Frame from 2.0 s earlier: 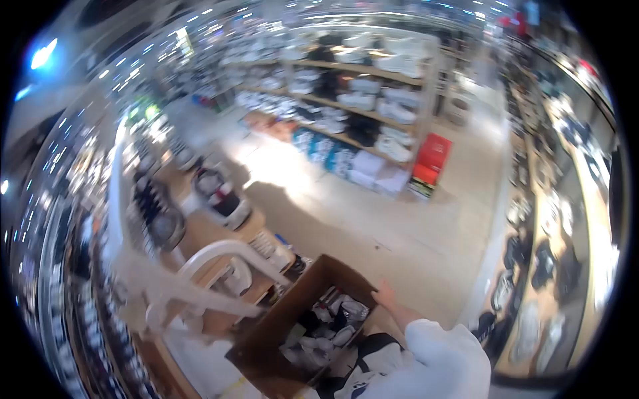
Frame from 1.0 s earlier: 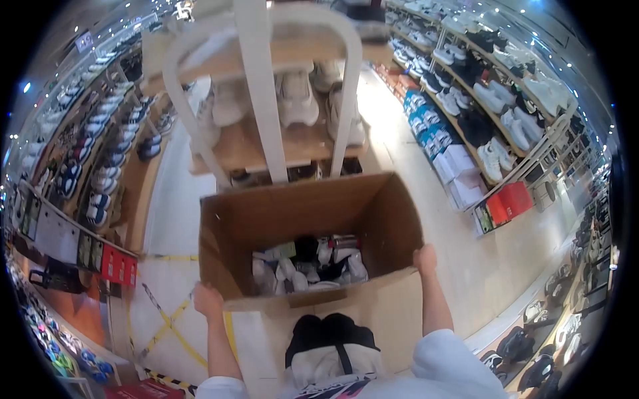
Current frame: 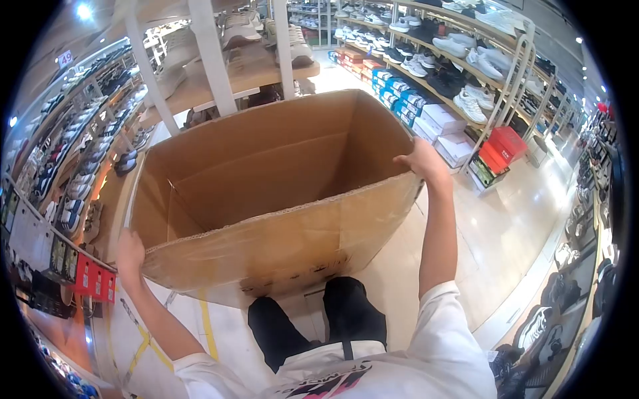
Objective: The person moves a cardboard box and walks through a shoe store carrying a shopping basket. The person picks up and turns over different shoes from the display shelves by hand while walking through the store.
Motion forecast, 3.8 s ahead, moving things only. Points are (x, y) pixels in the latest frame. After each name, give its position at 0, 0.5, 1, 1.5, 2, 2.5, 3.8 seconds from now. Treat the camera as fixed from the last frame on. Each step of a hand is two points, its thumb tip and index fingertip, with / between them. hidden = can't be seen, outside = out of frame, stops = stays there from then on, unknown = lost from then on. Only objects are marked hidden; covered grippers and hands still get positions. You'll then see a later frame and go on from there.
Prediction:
large open cardboard box: (278, 199) (277, 199) (281, 193) (283, 195) (290, 190) hidden (277, 181)
left hand: (132, 232)/(129, 234) (128, 240)/(124, 237) (126, 230)/(125, 227) (125, 235)/(120, 226) (124, 242)/(118, 236) unknown
right hand: (397, 161)/(414, 152) (398, 165)/(417, 152) (392, 156)/(413, 154) (393, 153)/(413, 146) (391, 144)/(410, 139) unknown

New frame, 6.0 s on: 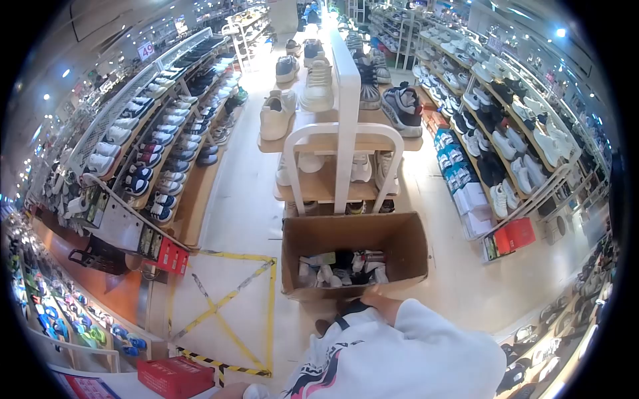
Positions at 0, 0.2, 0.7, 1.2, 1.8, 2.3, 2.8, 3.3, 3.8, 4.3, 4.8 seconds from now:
left hand: outside outside outside outside (364, 326)/(366, 319) (379, 336)/(380, 323) (313, 341)/(307, 340) (223, 348)/(220, 347) (198, 345)/(201, 344) (131, 328)/(133, 328) (114, 324)/(116, 324)
right hand: (358, 293)/(362, 286) (363, 291)/(371, 284) (389, 289)/(392, 284) (392, 276)/(392, 280) (391, 282)/(390, 283) (391, 279)/(390, 284) (351, 301)/(349, 301) (262, 300)/(260, 295) (199, 286)/(201, 284) (146, 284)/(150, 285) (127, 273)/(129, 274)

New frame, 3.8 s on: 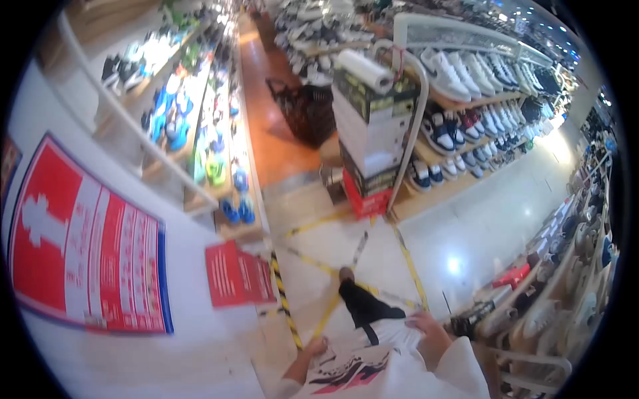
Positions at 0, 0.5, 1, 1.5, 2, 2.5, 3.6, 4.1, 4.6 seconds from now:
black plastic shopping basket: (307, 113) (307, 113) (307, 113) (307, 113) (308, 111) (332, 110) (379, 96) (404, 89) (422, 82)
left hand: (326, 342)/(328, 339) (275, 243)/(276, 243) (252, 195)/(253, 196) (252, 136)/(252, 136) (277, 74)/(274, 78) (295, 67)/(293, 70) (355, 54)/(351, 56) (386, 48)/(383, 52) (410, 46)/(407, 47)
right hand: (404, 323)/(405, 319) (347, 233)/(349, 236) (330, 182)/(330, 186) (291, 85)/(297, 83) (279, 77)/(281, 87) (293, 71)/(295, 78) (357, 52)/(355, 58) (389, 50)/(388, 56) (412, 43)/(412, 48)

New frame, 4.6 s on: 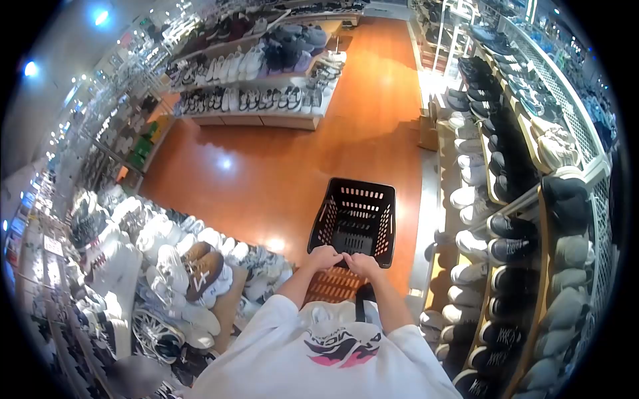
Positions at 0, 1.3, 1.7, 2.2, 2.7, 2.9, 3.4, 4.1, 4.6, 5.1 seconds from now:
black plastic shopping basket: (354, 221) (380, 119) (375, 94) (379, 73) (377, 58) (377, 54) (375, 43) (363, 40) (355, 33) hidden
left hand: (342, 258)/(334, 264) (378, 87)/(374, 94) (378, 59)/(375, 65) (375, 38)/(372, 42) (379, 25)/(378, 28) (380, 22)/(379, 25) (382, 12)/(382, 16) (377, 13)/(378, 15) (381, 9)/(379, 11) outside
right hand: (345, 256)/(352, 265) (383, 86)/(389, 94) (382, 56)/(387, 63) (378, 36)/(383, 42) (383, 24)/(386, 28) (385, 21)/(387, 24) (400, 18)/(400, 16) (418, 34)/(417, 36) outside outside

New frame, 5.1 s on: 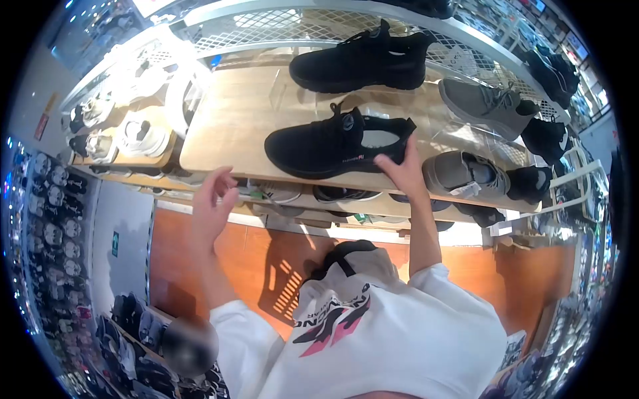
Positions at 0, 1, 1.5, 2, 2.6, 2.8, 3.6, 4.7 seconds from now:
black lace-up sneaker with a white tag: (339, 146) (332, 142) (327, 137) (327, 143) (328, 134) (329, 133) (334, 131) (343, 141)
left hand: (233, 186)/(229, 171) (276, 132)/(284, 119) (268, 132)/(272, 119) (270, 138)/(270, 109) (269, 117)/(269, 131) (260, 116)/(269, 116) (251, 123)/(270, 124) (263, 115)/(276, 119)
right hand: (379, 152)/(393, 127) (379, 168)/(396, 124) (376, 167)/(401, 119) (393, 155)/(408, 116) (376, 169)/(400, 121) (378, 171)/(399, 125) (403, 143)/(393, 144) (398, 149)/(407, 130)

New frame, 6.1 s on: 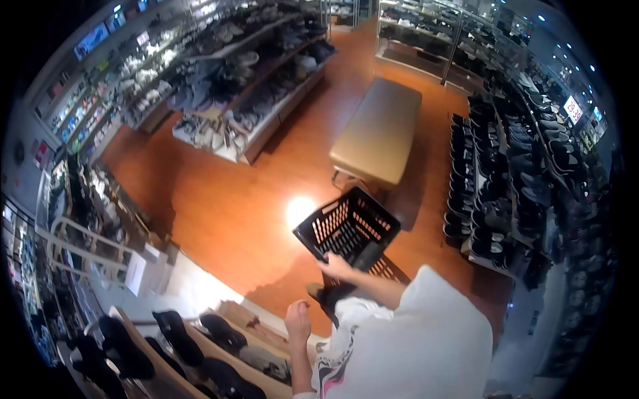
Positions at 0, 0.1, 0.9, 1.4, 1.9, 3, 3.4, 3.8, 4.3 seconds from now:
black plastic shopping basket: (347, 229) (346, 228) (222, 205) (173, 169) (143, 144) (107, 123) (99, 122) (91, 127) (92, 144)
left hand: (302, 306)/(305, 304) (311, 262)/(310, 258) (236, 235)/(237, 243) (177, 187)/(176, 195) (145, 151)/(145, 158) (109, 122)/(109, 126) (101, 121)/(102, 124) (95, 121)/(96, 123) (92, 144)/(90, 149)
right hand: (317, 264)/(329, 254) (308, 264)/(313, 250) (243, 247)/(247, 239) (178, 190)/(183, 188) (148, 155)/(152, 153) (112, 121)/(115, 119) (104, 119)/(106, 117) (98, 120)/(100, 120) (97, 136)/(98, 136)

